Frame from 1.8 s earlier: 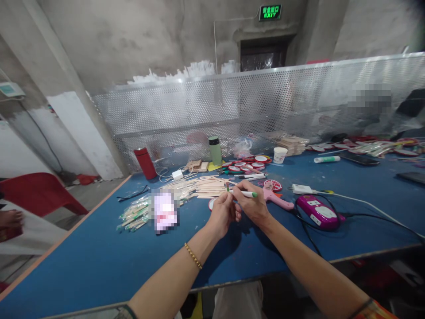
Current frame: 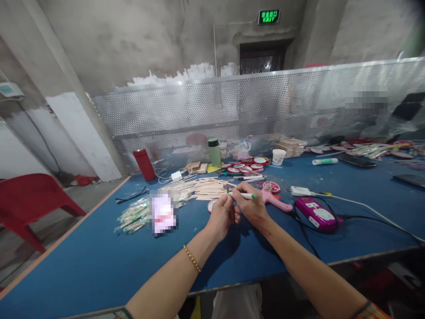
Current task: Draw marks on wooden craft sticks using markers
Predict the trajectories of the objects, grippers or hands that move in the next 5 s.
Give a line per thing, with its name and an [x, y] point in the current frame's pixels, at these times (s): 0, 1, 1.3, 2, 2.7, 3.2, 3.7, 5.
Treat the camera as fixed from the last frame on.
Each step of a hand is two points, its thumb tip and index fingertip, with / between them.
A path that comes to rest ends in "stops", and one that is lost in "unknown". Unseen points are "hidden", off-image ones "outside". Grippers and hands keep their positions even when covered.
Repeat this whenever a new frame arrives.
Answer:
white marker with green end: [244, 195] [243, 196] [264, 192] [372, 241] [248, 194] stops
right hand: [234, 189]/[236, 197] [234, 190]/[236, 198] [250, 184]/[250, 192] [324, 214]/[318, 220] [235, 188]/[236, 195] stops

